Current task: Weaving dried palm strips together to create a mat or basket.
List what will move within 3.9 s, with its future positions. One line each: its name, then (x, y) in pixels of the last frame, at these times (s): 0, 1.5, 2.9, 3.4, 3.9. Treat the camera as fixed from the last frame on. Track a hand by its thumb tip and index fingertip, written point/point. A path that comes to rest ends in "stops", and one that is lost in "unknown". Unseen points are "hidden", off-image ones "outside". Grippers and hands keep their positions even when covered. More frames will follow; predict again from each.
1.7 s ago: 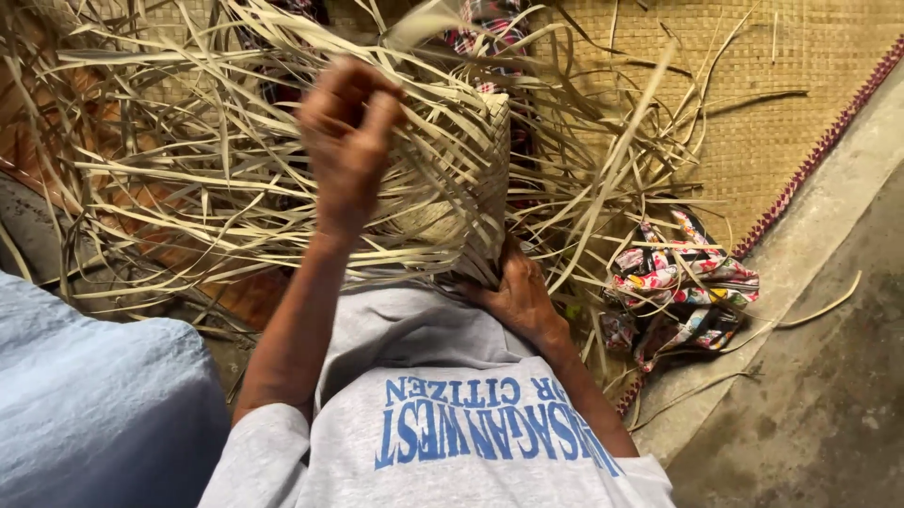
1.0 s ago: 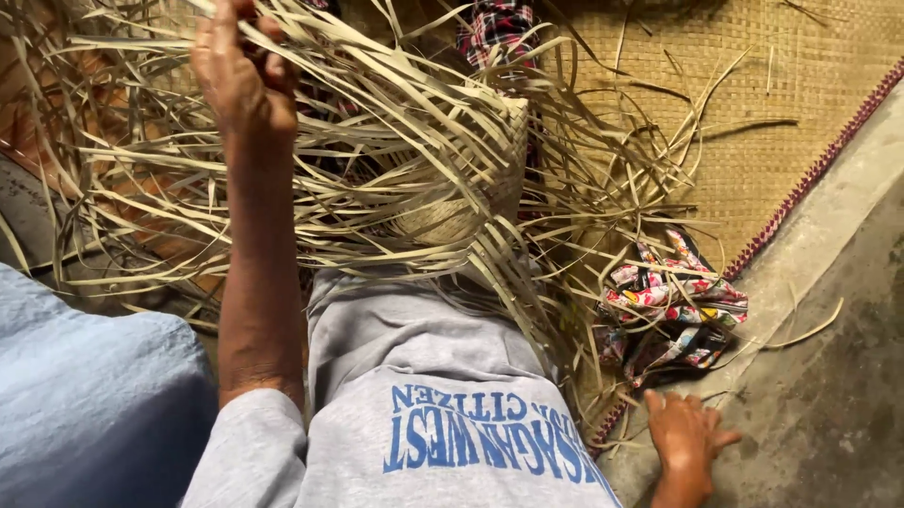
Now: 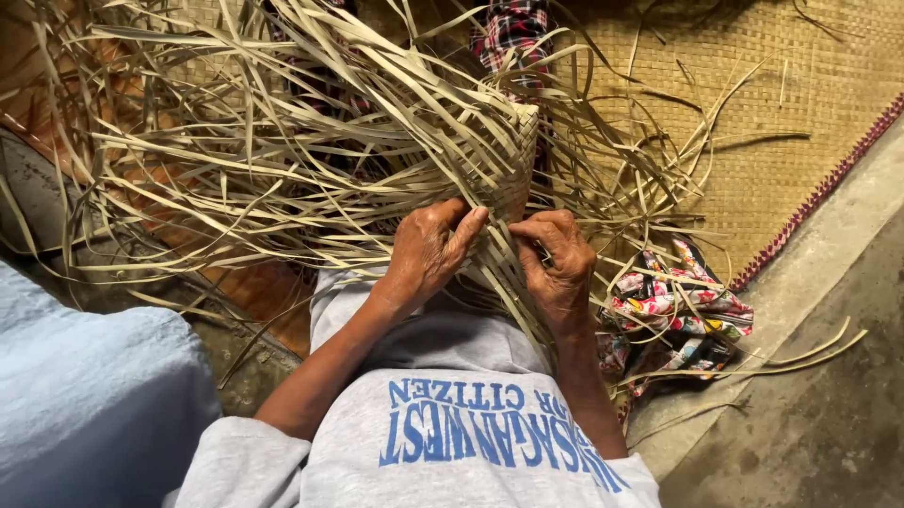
left hand: (484, 212)/(467, 234) (497, 228)/(479, 183) (522, 256)/(537, 223) (521, 259)/(536, 234) (523, 246)/(520, 221)
right hand: (514, 232)/(511, 228) (521, 227)/(526, 228) (664, 166)/(648, 182) unknown

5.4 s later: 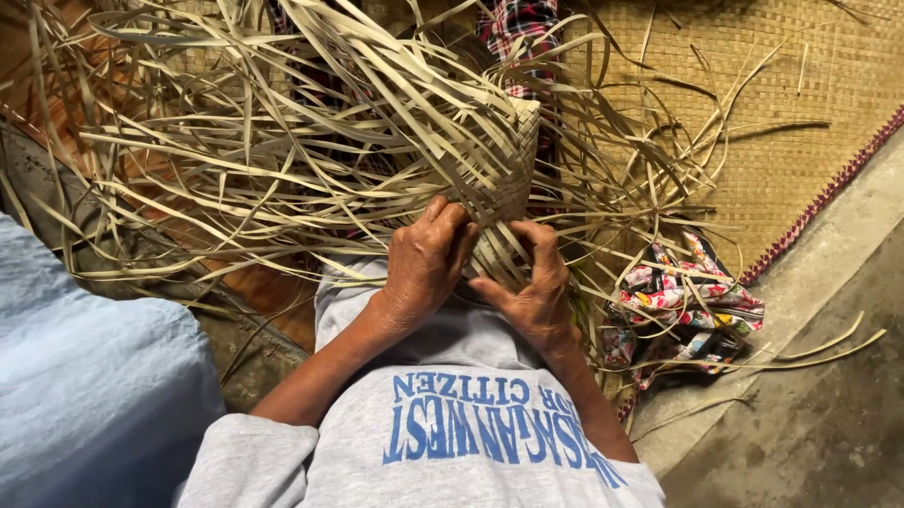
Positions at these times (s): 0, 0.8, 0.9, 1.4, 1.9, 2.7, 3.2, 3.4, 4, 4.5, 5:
left hand: (479, 225)/(467, 230) (484, 224)/(475, 244) (485, 221)/(475, 243) (490, 237)/(479, 250) (483, 234)/(481, 247) (488, 248)/(485, 252) (488, 242)/(487, 248) (484, 241)/(488, 242) (484, 233)/(479, 249) (479, 232)/(482, 241) (483, 234)/(485, 241)
right hand: (476, 274)/(514, 222) (517, 192)/(505, 198) (519, 197)/(508, 200) (521, 202)/(510, 202) (524, 196)/(515, 209) (478, 226)/(485, 229) (480, 261)/(480, 263) (514, 292)/(508, 290) (544, 314)/(536, 306) (521, 253)/(520, 253) (496, 235)/(484, 240)

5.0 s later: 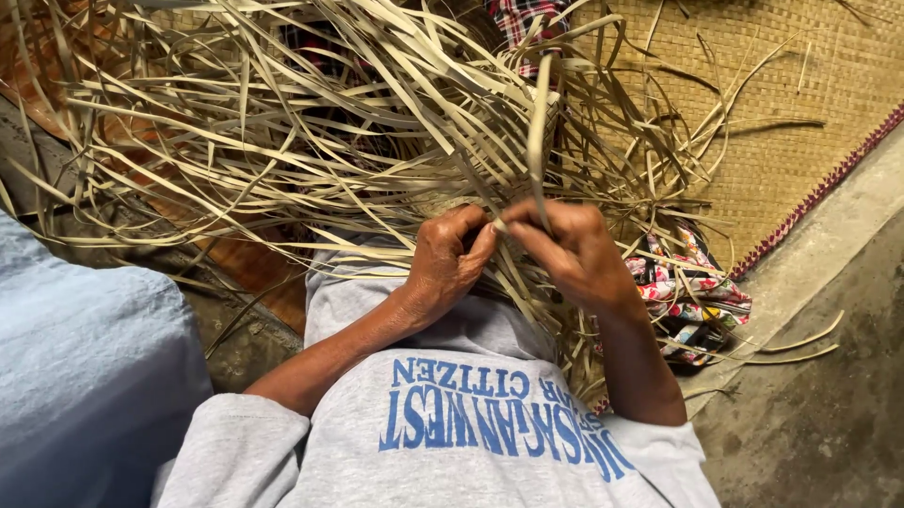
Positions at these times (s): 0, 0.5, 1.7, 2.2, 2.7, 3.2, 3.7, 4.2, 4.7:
left hand: (495, 226)/(496, 233) (494, 223)/(498, 225) (489, 220)/(501, 227) (495, 215)/(495, 225) (491, 216)/(495, 230) (499, 222)/(489, 237) (499, 210)/(489, 208) (511, 212)/(496, 235) (498, 215)/(495, 218)
right hand: (511, 228)/(497, 233) (514, 210)/(512, 210) (538, 251)/(529, 264) (602, 279)/(608, 258) (522, 266)/(521, 261) (504, 200)/(494, 207) (561, 231)/(554, 212) (504, 204)/(510, 209) (603, 318)/(602, 301)

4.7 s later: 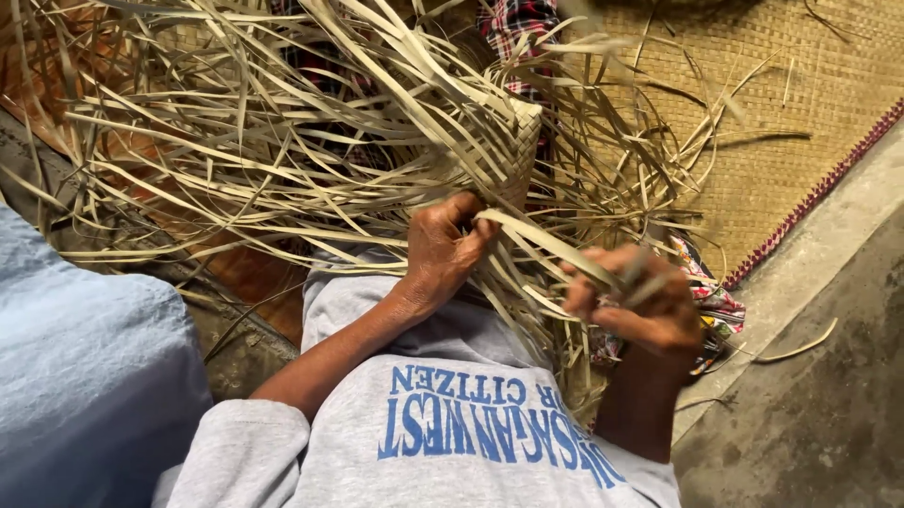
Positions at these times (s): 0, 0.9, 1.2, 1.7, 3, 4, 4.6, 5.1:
partly woven palm-strip basket: (492, 169) (493, 167) (484, 177) (479, 183) (490, 157) (488, 159) (484, 175) (479, 181)
left hand: (492, 219)/(490, 223) (504, 218)/(487, 220) (444, 141)/(444, 147) (29, 2)/outside (511, 205)/(463, 218) (483, 224)/(473, 183) (500, 218)/(454, 147) (439, 252)/(427, 251)
right hand: (596, 319)/(595, 301) (527, 300)/(544, 225) (476, 277)/(507, 220) (576, 328)/(569, 348) (509, 211)/(503, 210) (501, 234)/(515, 236) outside outside

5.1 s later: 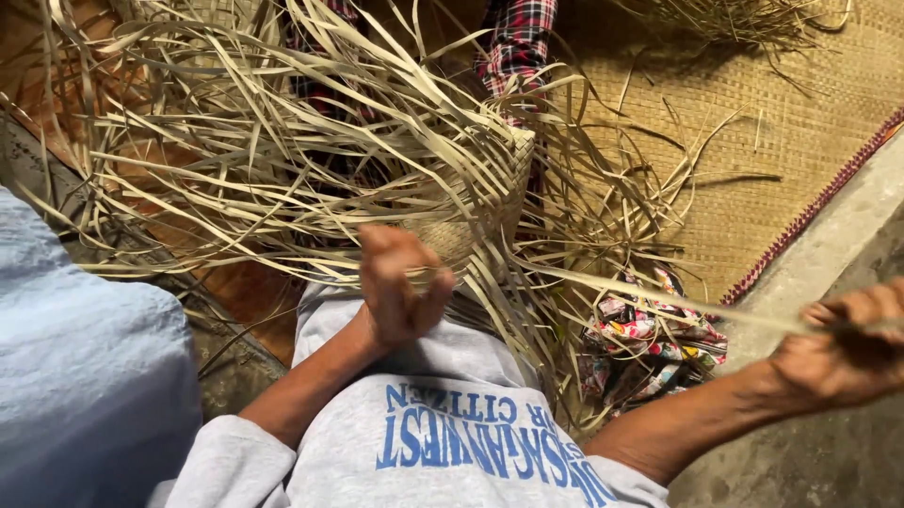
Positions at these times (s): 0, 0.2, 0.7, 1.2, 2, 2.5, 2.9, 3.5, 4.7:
partly woven palm-strip basket: (477, 205) (478, 203) (487, 193) (488, 191) (485, 198) (499, 199) (512, 190) (506, 197) (500, 197)
left hand: (443, 263)/(432, 262) (538, 372)/(540, 356) (476, 230)/(468, 234) (498, 227)/(483, 253) (477, 246)/(458, 265) (489, 250)/(457, 272) (479, 236)/(449, 248) (470, 245)/(466, 242) (466, 239)/(464, 244)
right hand: (903, 326)/outside (791, 258)/(803, 229) (475, 276)/(525, 204) (469, 272)/(515, 216) (504, 282)/(523, 206) (499, 218)/(531, 153) (545, 195)/(571, 143) (543, 201)/(575, 161) (498, 253)/(485, 240)

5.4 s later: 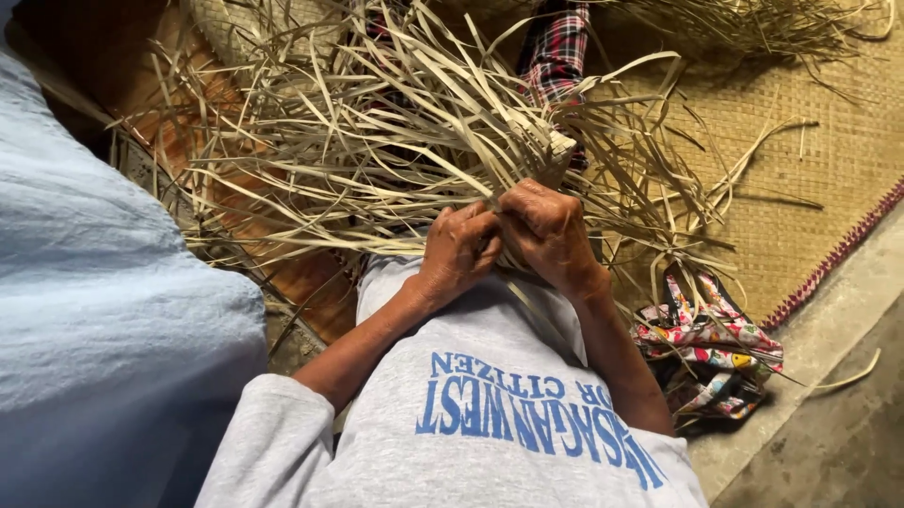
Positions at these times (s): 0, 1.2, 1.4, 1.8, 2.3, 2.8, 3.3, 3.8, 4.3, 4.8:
partly woven palm-strip basket: (525, 169) (521, 186) (517, 188) (514, 184) (521, 185) (518, 182) (517, 170) (515, 169) (516, 176) (516, 178)
left hand: (499, 233)/(493, 238) (496, 223)/(494, 231) (493, 225)/(486, 234) (494, 219)/(495, 219) (496, 224)/(497, 222) (497, 222)/(495, 222) (498, 225)/(494, 225) stops
right hand: (496, 214)/(496, 219) (563, 280)/(560, 281) (700, 305)/(710, 295) (516, 244)/(510, 236) (507, 245)/(515, 241) (516, 245)/(512, 253) (502, 211)/(492, 221) (509, 204)/(507, 201) (522, 242)/(519, 254) (576, 276)/(577, 256)

